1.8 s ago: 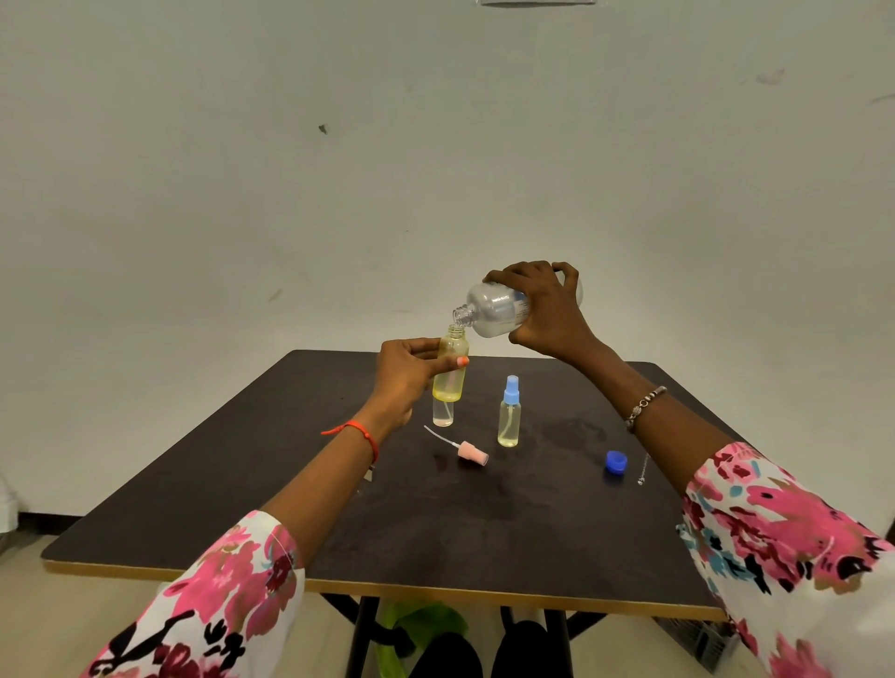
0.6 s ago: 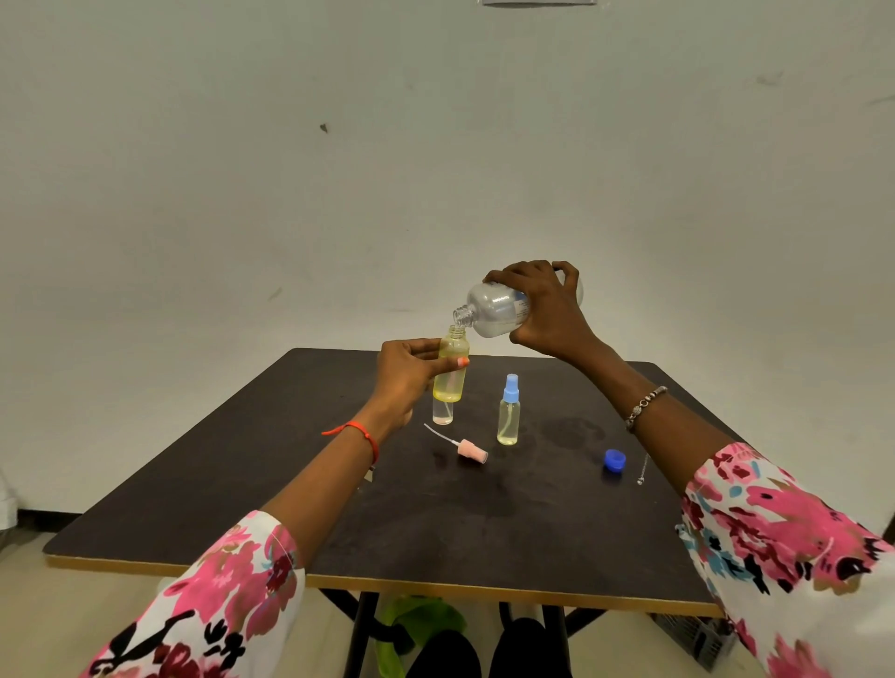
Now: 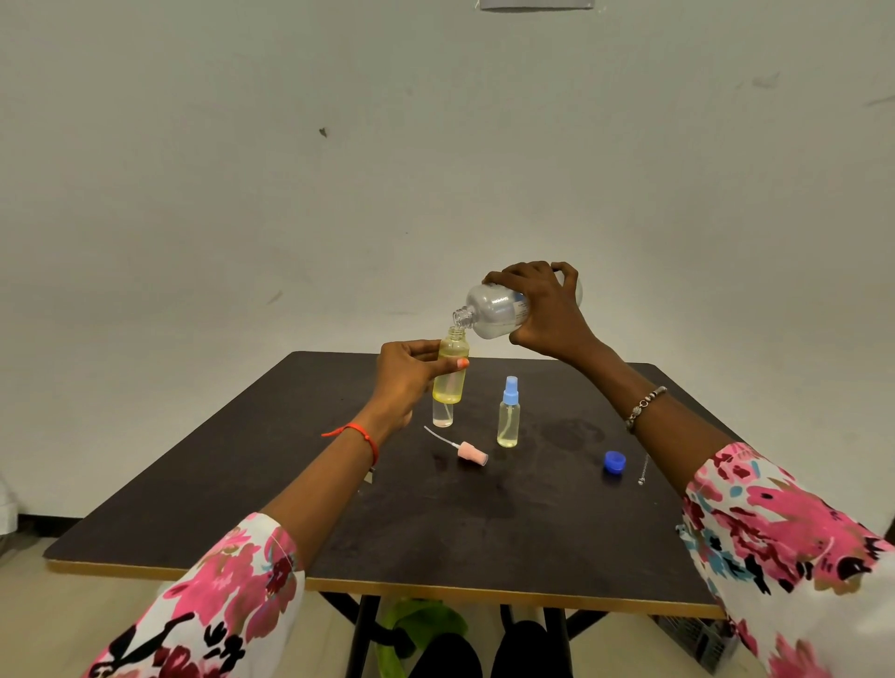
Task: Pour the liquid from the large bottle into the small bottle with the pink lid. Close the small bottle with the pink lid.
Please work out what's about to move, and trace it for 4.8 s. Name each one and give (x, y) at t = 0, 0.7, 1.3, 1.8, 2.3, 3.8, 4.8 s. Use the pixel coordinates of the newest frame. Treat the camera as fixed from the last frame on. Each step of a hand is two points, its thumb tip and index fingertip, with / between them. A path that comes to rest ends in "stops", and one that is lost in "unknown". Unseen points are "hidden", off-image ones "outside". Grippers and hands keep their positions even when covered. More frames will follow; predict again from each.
large clear plastic bottle: (512, 305) (512, 303) (512, 304) (511, 303) (512, 306) (569, 385) (569, 397)
small bottle of yellow liquid: (450, 369) (451, 369) (451, 368) (450, 368) (451, 371) (458, 390) (438, 391)
left hand: (464, 363)/(448, 346) (465, 362)/(450, 344) (464, 361)/(448, 344) (463, 361)/(448, 343) (465, 364)/(449, 346) (471, 387)/(454, 371) (453, 386)/(435, 370)
right hand: (509, 329)/(488, 284) (509, 329)/(488, 284) (508, 329)/(488, 282) (508, 326)/(487, 281) (508, 330)/(488, 284) (546, 388)/(579, 368) (465, 457)/(470, 446)

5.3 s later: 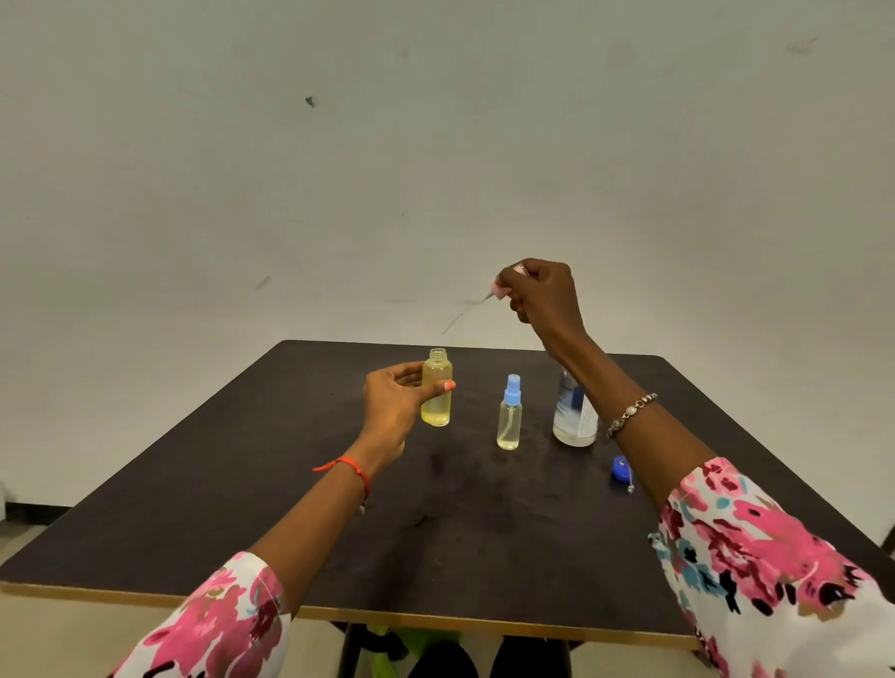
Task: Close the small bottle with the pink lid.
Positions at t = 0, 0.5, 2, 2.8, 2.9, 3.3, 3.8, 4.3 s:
small bottle of yellow liquid: (436, 391) (447, 392) (461, 393) (459, 391) (457, 393) (454, 388) (427, 389) (393, 409)
pink spray lid with tube: (508, 282) (471, 306) (467, 341) (465, 342) (464, 344) (458, 338) (430, 341) (394, 364)
left hand: (455, 386)/(433, 368) (466, 385)/(442, 363) (466, 391)/(457, 364) (466, 387)/(452, 363) (463, 387)/(451, 364) (460, 379)/(453, 359) (439, 380)/(426, 357) (411, 414)/(382, 385)
right hand: (502, 280)/(497, 291) (462, 314)/(467, 319) (471, 356)/(451, 338) (463, 359)/(464, 351) (459, 363)/(469, 358) (444, 350)/(453, 347) (414, 354)/(431, 352) (375, 377)/(403, 390)

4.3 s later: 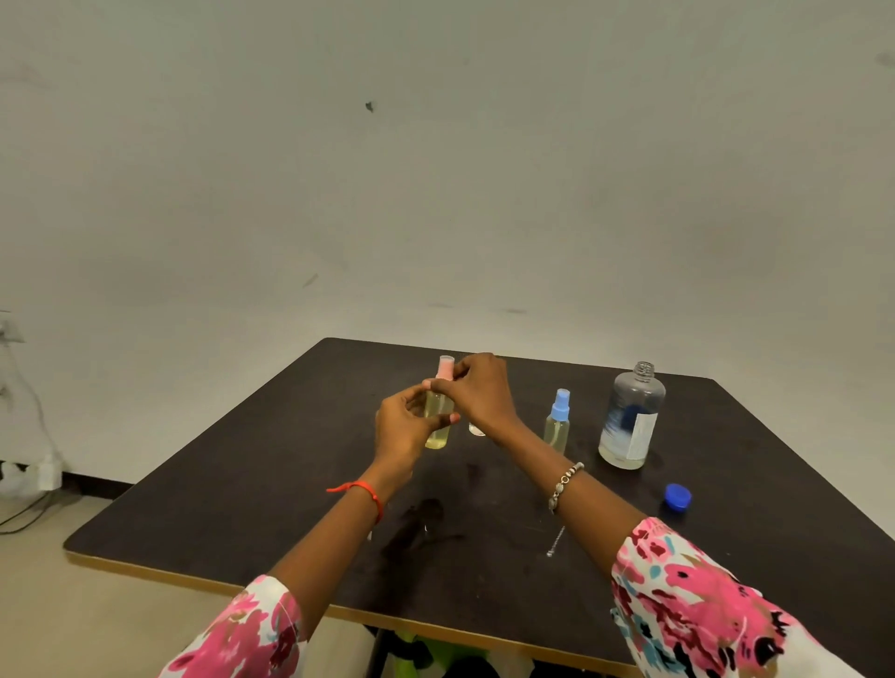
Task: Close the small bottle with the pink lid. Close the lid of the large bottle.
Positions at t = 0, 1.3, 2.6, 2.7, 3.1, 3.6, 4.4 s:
large clear plastic bottle: (631, 421) (631, 421) (647, 412) stops
small bottle of yellow liquid: (439, 415) (428, 434) stops
pink spray lid with tube: (445, 370) (427, 396) stops
blue screw cap: (677, 496) (677, 496) (654, 358) stops
left hand: (459, 422)/(429, 390) (586, 489)/(561, 479) (663, 398)/(644, 374) stops
right hand: (425, 381)/(452, 397) (669, 478)/(687, 451) (641, 364)/(647, 356) (633, 364)/(650, 364) (645, 367)/(648, 353) (646, 364)/(644, 351) (638, 349)/(644, 352)

